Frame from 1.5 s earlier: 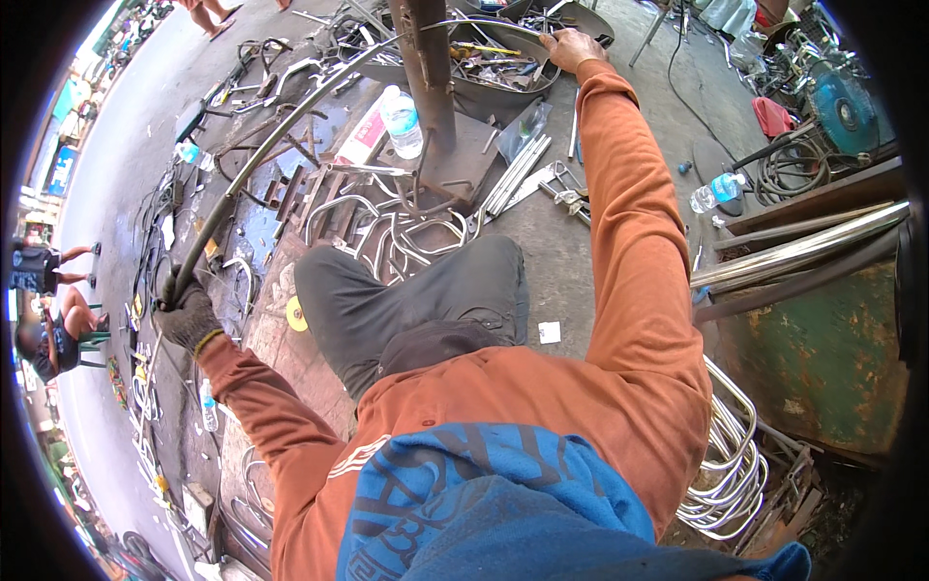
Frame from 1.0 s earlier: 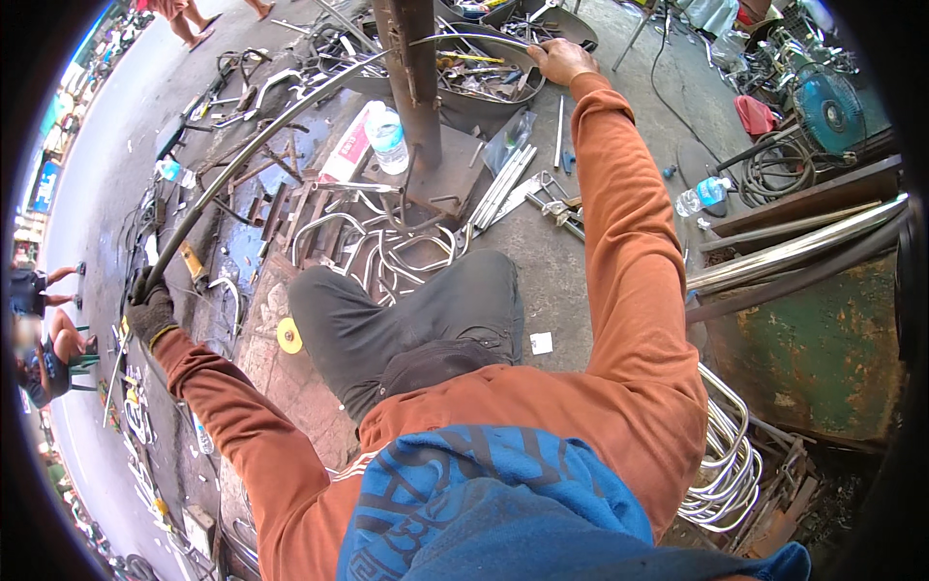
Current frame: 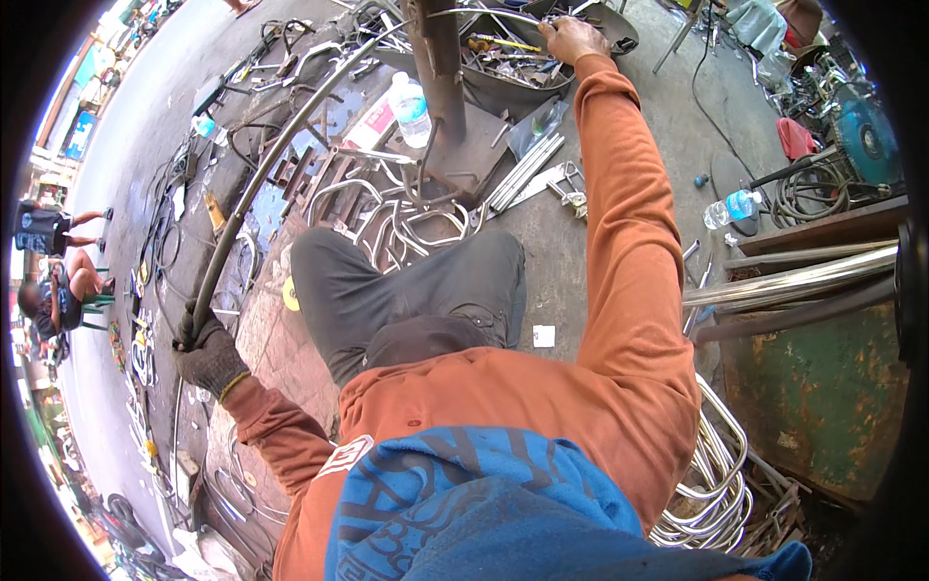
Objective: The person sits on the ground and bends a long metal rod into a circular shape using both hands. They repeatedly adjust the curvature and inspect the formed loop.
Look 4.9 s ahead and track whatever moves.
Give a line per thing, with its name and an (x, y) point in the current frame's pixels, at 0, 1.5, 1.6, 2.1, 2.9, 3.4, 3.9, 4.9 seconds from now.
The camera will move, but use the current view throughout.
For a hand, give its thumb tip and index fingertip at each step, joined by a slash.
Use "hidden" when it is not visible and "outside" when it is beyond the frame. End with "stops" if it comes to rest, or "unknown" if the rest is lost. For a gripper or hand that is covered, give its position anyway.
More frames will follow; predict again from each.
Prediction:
long thin silver metal rod: (472, 10) (392, 29) (453, 12) (486, 11) (513, 15) (484, 14) (479, 10) (500, 10)
dark steel bending lever: (261, 174) (260, 201) (256, 186) (269, 122) (263, 146) (246, 129) (245, 136) (263, 116)
left hand: (172, 332)/(177, 327) (192, 384)/(196, 374) (173, 355)/(177, 349) (170, 212)/(176, 203) (170, 275)/(178, 262) (144, 227)/(147, 216) (151, 234)/(155, 224) (168, 202)/(168, 200)
right hand: (541, 26)/(553, 24) (527, 17)/(540, 19) (527, 20)/(543, 21) (571, 32)/(586, 34) (565, 34)/(577, 35) (582, 41)/(596, 55) (587, 49)/(604, 51) (621, 57)/(642, 65)

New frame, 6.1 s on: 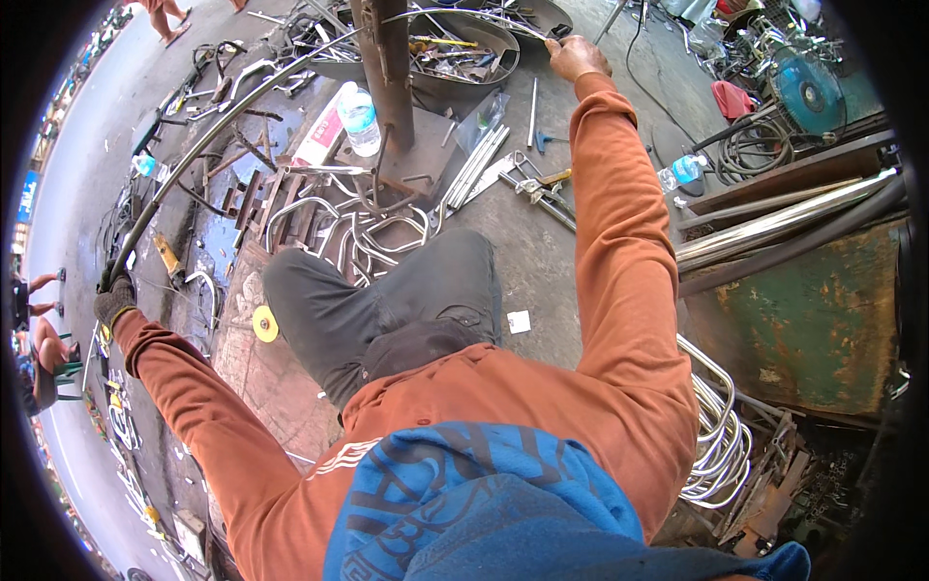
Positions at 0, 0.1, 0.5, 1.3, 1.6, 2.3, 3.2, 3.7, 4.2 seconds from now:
dark steel bending lever: (192, 154) (194, 157) (199, 160) (247, 187) (215, 157) (197, 160) (214, 182) (196, 140) (210, 165)
left hand: (116, 265)/(114, 270) (118, 273)/(116, 275) (131, 270)/(127, 265) (173, 363)/(180, 360) (129, 275)/(131, 261) (128, 264)/(126, 260) (140, 336)/(147, 336) (116, 233)/(122, 226) (130, 304)/(133, 289)
right hand: (549, 43)/(566, 48) (548, 44)/(568, 48) (541, 44)/(560, 47) (534, 41)/(551, 43) (549, 46)/(560, 53) (565, 50)/(583, 54) (566, 77)/(572, 77) (589, 90)/(588, 92) (576, 95)/(573, 85)

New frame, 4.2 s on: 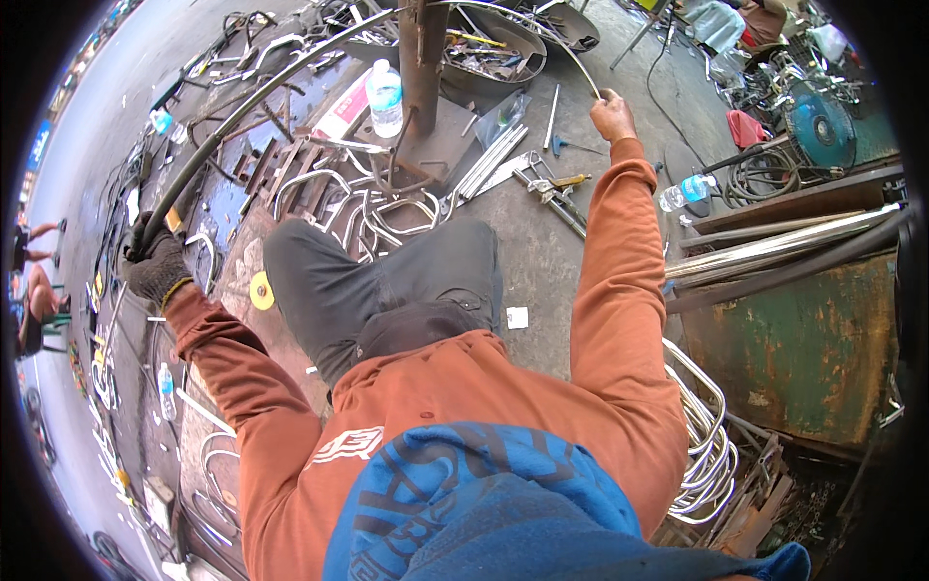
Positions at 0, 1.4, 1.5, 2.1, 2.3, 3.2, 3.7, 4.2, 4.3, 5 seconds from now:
long thin silver metal rod: (479, 4) outside (467, 1) (485, 5) (481, 2) (526, 14) (514, 12) (499, 9) stops
dark steel bending lever: (232, 121) (225, 145) (229, 148) (208, 118) (216, 115) (244, 135) (205, 111) (220, 99) (225, 111) (216, 105)
left hand: (130, 248)/(136, 234) (128, 282)/(135, 278) (135, 294)/(142, 292) (118, 209)/(121, 207) (121, 200)/(123, 194) (137, 291)/(143, 287) (98, 208)/(103, 198) (102, 218)/(111, 203) (109, 248)/(120, 230) (120, 194)/(121, 195)
right hand: (598, 101)/(596, 92) (608, 94)/(600, 77) (607, 94)/(599, 76) (623, 104)/(616, 91) (628, 108)/(622, 99) (626, 111)/(627, 112) (636, 128)/(636, 128) (637, 134)/(638, 135) (637, 131)/(636, 130) (649, 133)/(649, 136)

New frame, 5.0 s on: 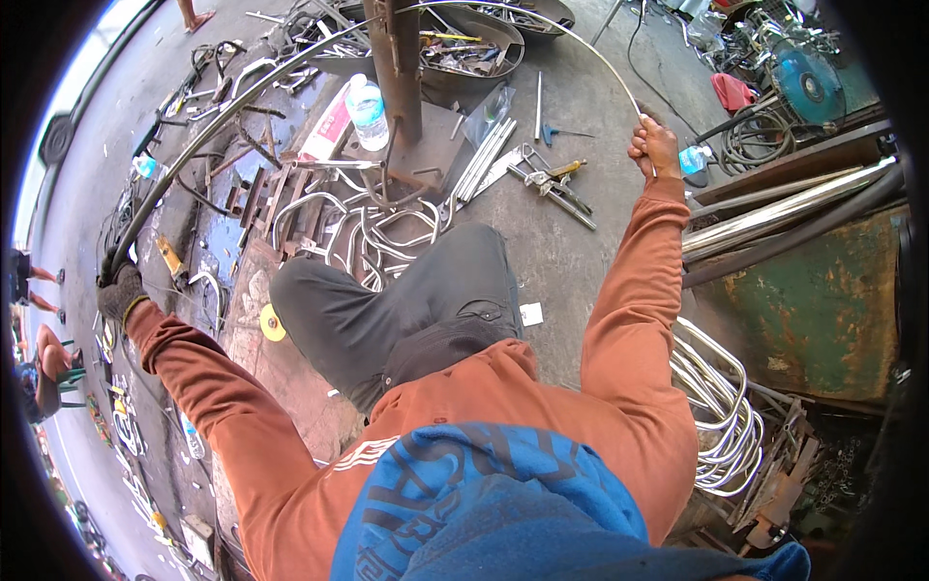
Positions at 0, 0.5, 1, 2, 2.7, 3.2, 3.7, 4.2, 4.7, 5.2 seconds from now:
long thin silver metal rod: (472, 3) (498, 5) (465, 3) (474, 4) outside (477, 5) (476, 0) (482, 1) (470, 2) (486, 3)
dark steel bending lever: (196, 145) (214, 169) (184, 145) (185, 146) (209, 170) (193, 130) (207, 139) (221, 143) (218, 137) (218, 120)
left hand: (114, 250)/(115, 250) (133, 335)/(137, 320) (97, 257)/(100, 256) (98, 264)/(103, 257) (135, 324)/(138, 309) (111, 236)/(112, 228) (120, 259)/(120, 247) (139, 275)/(140, 273) (126, 262)/(130, 248) (148, 215)/(139, 209)
right hand: (642, 114)/(642, 117) (631, 121)/(628, 121) (643, 135)/(643, 142) (648, 132)/(646, 134) (645, 144)/(643, 138) (661, 159)/(658, 163) (658, 161)/(653, 151) (652, 105)/(646, 100) (645, 96)/(639, 96) (656, 115)/(649, 114)

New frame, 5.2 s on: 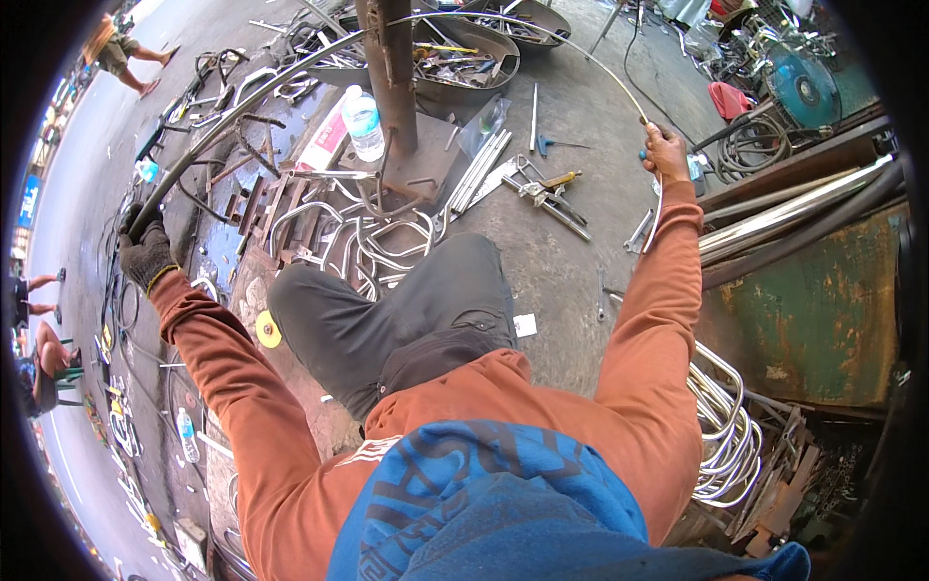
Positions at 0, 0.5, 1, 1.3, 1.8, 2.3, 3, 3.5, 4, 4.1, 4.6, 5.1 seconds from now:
dark steel bending lever: (218, 128) (223, 138) (207, 143) (219, 130) (213, 150) (222, 142) (216, 136) (220, 134) (212, 129) (214, 135) (232, 149) (224, 150)
left hand: (148, 218)/(139, 212) (137, 256)/(141, 241) (126, 238)/(128, 228) (131, 221)/(132, 213) (129, 262)/(133, 250) (134, 256)/(139, 243) (132, 227)/(133, 216) (131, 241)/(134, 229) (137, 220)/(136, 210) (137, 227)/(136, 219) (144, 282)/(154, 263) (132, 273)/(141, 254)
right hand: (648, 123)/(641, 122) (640, 126)/(633, 124) (651, 129)/(644, 127) (653, 144)/(647, 142) (645, 142)/(638, 135) (651, 145)/(646, 142) (654, 167)/(649, 162) (655, 170)/(654, 176) (656, 192)/(655, 201) (655, 191)/(653, 200) (663, 172)/(652, 175) (621, 100)/(614, 107)

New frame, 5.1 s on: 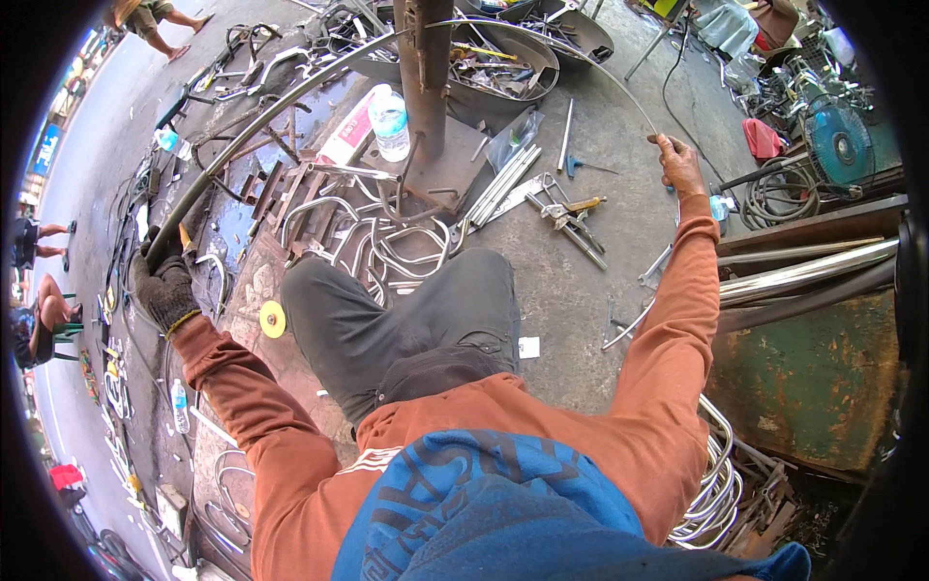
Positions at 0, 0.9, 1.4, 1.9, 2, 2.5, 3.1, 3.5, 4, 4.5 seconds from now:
long thin silver metal rod: (523, 29) (542, 35) (546, 35) (546, 37) (554, 43) (546, 42) (558, 48) (552, 44) (559, 46) (568, 57)
dark steel bending lever: (242, 138) (236, 147) (238, 119) (242, 129) (247, 139) (230, 121) (247, 155) (235, 123) (241, 136) (222, 144)
left hand: (138, 256)/(148, 238) (149, 261)/(157, 244) (162, 211)/(153, 202) (144, 240)/(152, 222) (153, 259)/(161, 241) (142, 212)/(141, 204) (158, 278)/(165, 259) (135, 233)/(141, 212) (145, 248)/(152, 229) (143, 255)/(148, 236)
right hand: (660, 136)/(651, 142) (655, 159)/(646, 156) (673, 165)/(662, 164) (661, 186)/(651, 181) (657, 188)/(648, 182) (665, 195)/(656, 190) (659, 204)/(652, 195) (667, 209)/(660, 201) (660, 219)/(651, 210) (664, 222)/(656, 212)

